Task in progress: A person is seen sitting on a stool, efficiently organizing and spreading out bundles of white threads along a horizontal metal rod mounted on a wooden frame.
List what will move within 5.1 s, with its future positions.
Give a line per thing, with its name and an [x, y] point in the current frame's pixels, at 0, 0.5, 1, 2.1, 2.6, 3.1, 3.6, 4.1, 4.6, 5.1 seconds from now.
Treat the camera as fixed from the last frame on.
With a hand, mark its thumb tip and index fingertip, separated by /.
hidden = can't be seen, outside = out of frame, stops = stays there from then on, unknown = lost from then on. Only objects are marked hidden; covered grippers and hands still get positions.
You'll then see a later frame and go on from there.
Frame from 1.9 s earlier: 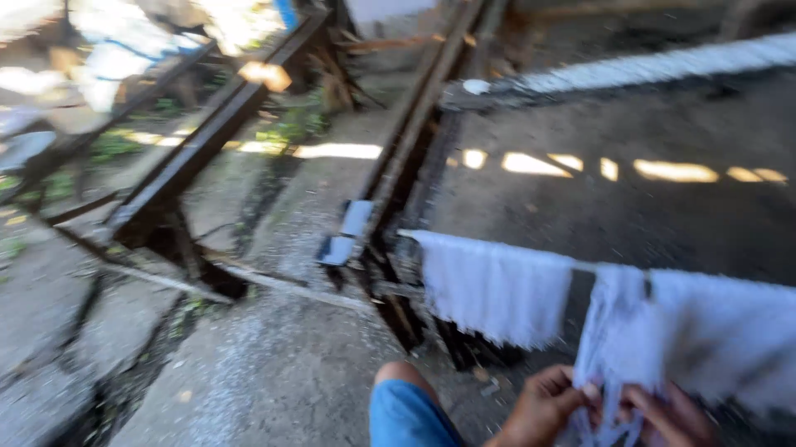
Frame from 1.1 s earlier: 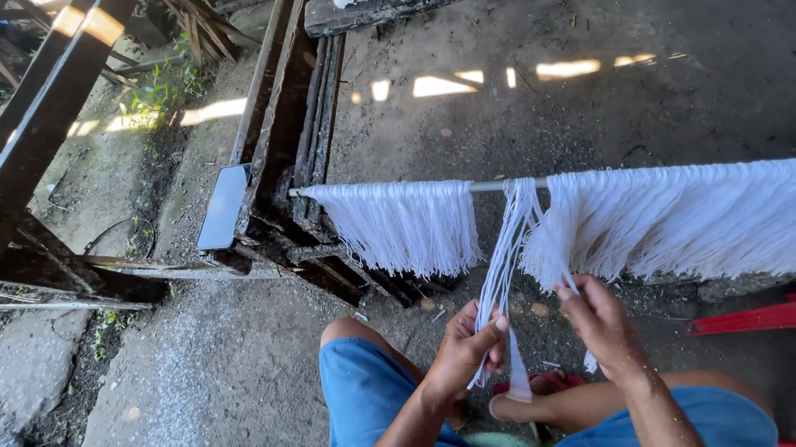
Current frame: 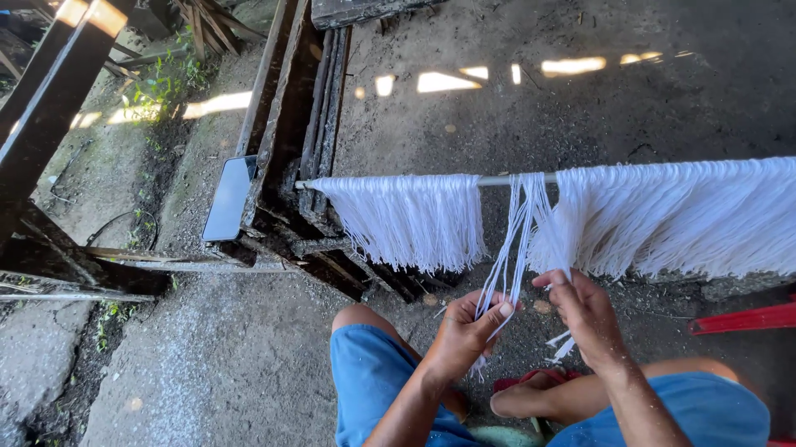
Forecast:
bundle of white threads: [529, 248] [536, 254] [535, 254] [526, 254] [549, 252] [571, 240] hidden hidden hidden hidden
bundle of white threads: hidden hidden hidden hidden hidden hidden [470, 211] [506, 220] [519, 251] [514, 263]
left hand: [511, 306]/[517, 310] [514, 310]/[513, 313] [522, 316]/[520, 324] [512, 298]/[503, 317] [500, 310]/[515, 321] [456, 243]/[459, 235] [462, 183]/[461, 169] [481, 190]/[455, 173] [487, 220]/[479, 197] [518, 294]/[521, 292]
right hand: [547, 280]/[531, 288] [545, 296]/[542, 308] [540, 302]/[539, 311] [517, 281]/[512, 279] [549, 276]/[541, 270] [594, 318]/[607, 313] [477, 191]/[478, 179] [503, 189]/[495, 188] [517, 316]/[500, 329] [528, 285]/[514, 280]

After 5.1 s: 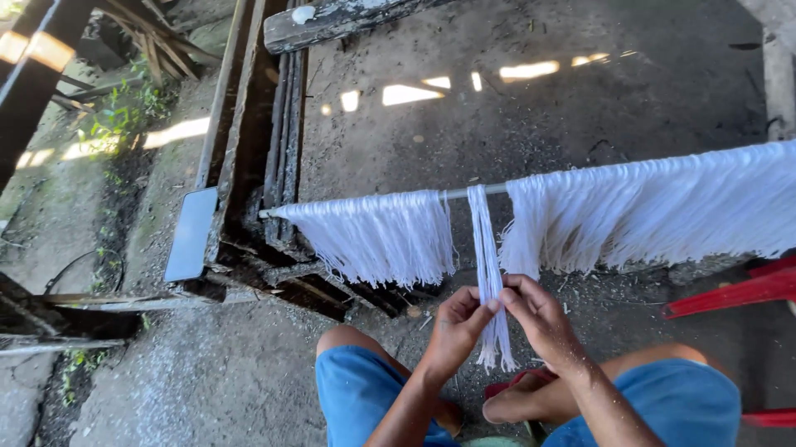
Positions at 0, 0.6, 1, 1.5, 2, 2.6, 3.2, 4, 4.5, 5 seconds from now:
bundle of white threads: [489, 273] [465, 272] [482, 273] [488, 269] [502, 266] [493, 263] [543, 261] hidden hidden hidden
bundle of white threads: hidden hidden hidden hidden hidden hidden hidden [459, 222] [472, 245] [488, 269]
left hand: [496, 304]/[498, 302] [466, 310]/[468, 310] [481, 317]/[490, 318] [470, 304]/[486, 305] [475, 304]/[482, 300] [477, 306]/[478, 310] [487, 325]/[492, 327] [422, 196]/[431, 186] [440, 205]/[429, 183] [494, 286]/[491, 295]
right hand: [504, 294]/[490, 289] [536, 276]/[535, 283] [480, 309]/[476, 298] [487, 299]/[483, 280] [496, 296]/[489, 289] [484, 297]/[478, 295] [555, 312]/[556, 335] [474, 199]/[475, 195] [470, 226]/[457, 230] [489, 337]/[478, 320]

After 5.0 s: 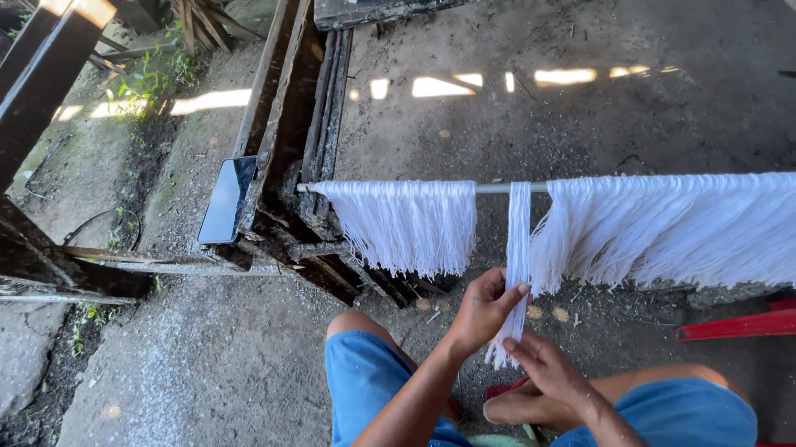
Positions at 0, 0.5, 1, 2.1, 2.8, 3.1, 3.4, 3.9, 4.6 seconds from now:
left hand: [522, 285]/[518, 293] [505, 307]/[511, 306] [506, 315]/[507, 317] [518, 321]/[518, 323] [503, 310]/[504, 325] [499, 316]/[501, 308] [500, 312]/[508, 320] [504, 316]/[501, 313] [514, 288]/[515, 292]
right hand: [509, 335]/[498, 318] [549, 294]/[545, 298] [516, 302]/[515, 311] [525, 301]/[523, 311] [520, 299]/[519, 300] [518, 304]/[516, 302] [507, 300]/[501, 294] [509, 301]/[503, 299] [509, 300]/[511, 300]

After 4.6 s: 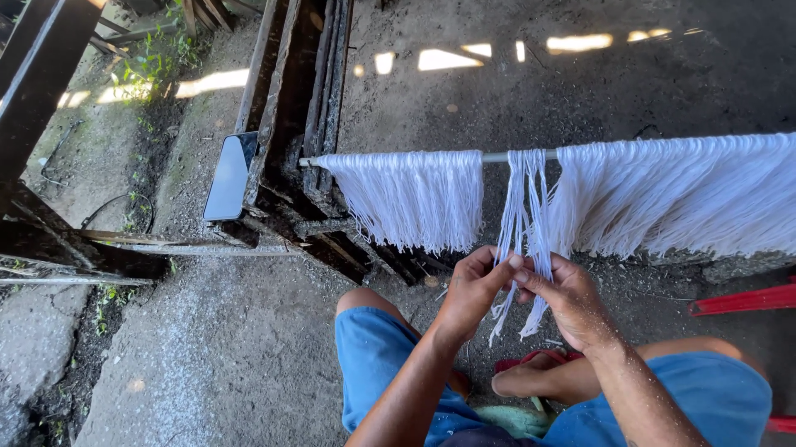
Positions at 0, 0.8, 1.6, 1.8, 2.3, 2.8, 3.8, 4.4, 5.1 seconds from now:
bundle of white threads: [524, 233] [526, 235] [527, 233] [527, 233] [514, 232] [519, 233] [527, 210] [528, 218] [529, 244]
left hand: [521, 258]/[522, 263] [509, 285]/[505, 288] [522, 272]/[521, 278] [506, 271]/[512, 287] [503, 283]/[506, 295] [495, 284]/[499, 289] [483, 274]/[478, 281] [491, 284]/[507, 308] [513, 311]/[521, 333]
right hand: [516, 271]/[518, 272] [517, 266]/[515, 269] [527, 285]/[527, 288] [546, 269]/[543, 273] [506, 263]/[498, 263] [506, 269]/[506, 274] [526, 236]/[517, 237] [529, 240]/[530, 243] [531, 262]/[518, 277]

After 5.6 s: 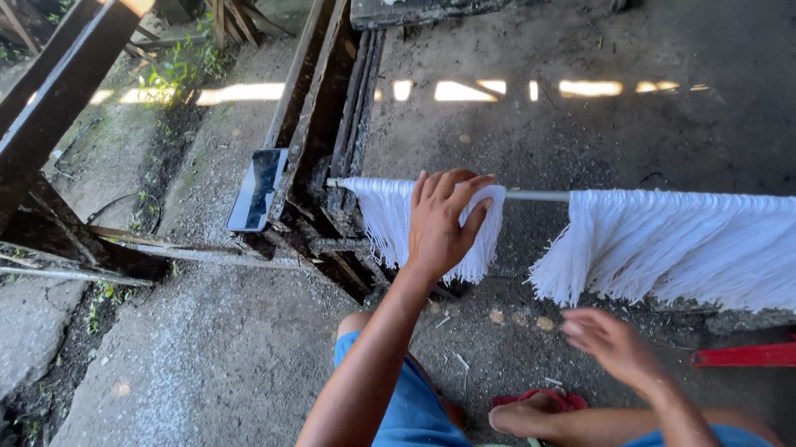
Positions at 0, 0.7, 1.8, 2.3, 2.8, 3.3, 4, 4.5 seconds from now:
bundle of white threads: hidden [534, 233] [544, 280] [540, 280] [526, 282] [524, 281] [524, 279] [533, 281]
left hand: [490, 206]/[494, 188] [490, 205]/[493, 187] [505, 219]/[502, 192] [549, 292]/[535, 291] [536, 299]/[528, 278] [539, 293]/[537, 299] [512, 278]/[512, 286] [530, 286]/[526, 290]
right hand: [577, 328]/[569, 316] [547, 213]/[549, 205] [533, 329]/[520, 348] [548, 346]/[541, 360] [553, 298]/[550, 303] [563, 307]/[562, 296] [536, 275]/[543, 284] [560, 278]/[562, 284]

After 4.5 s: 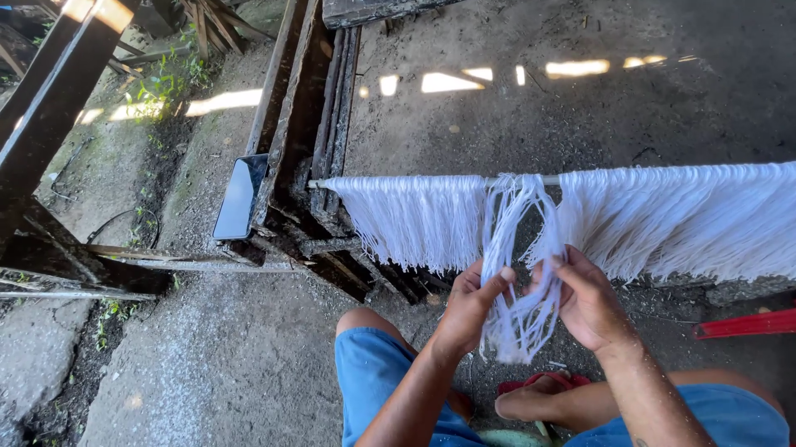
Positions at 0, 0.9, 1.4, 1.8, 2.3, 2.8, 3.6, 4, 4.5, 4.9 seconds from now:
bundle of white threads: [520, 263] [520, 259] [515, 247] [516, 254] [527, 251] [533, 252] [545, 256] [527, 263] [530, 258] [562, 261]
left hand: [516, 268]/[514, 272] [505, 289]/[506, 301] [495, 286]/[506, 294] [508, 285]/[504, 289] [485, 292]/[490, 292] [525, 276]/[524, 279] [476, 275]/[476, 273] [510, 288]/[507, 287] [523, 265]/[521, 265] [494, 279]/[495, 285]
right hand: [547, 258]/[550, 264] [553, 267]/[551, 271] [533, 258]/[546, 269] [516, 271]/[517, 274] [550, 271]/[544, 280] [538, 285]/[534, 300] [551, 262]/[553, 278] [509, 272]/[514, 274] [514, 278]/[521, 278] [560, 268]/[550, 272]

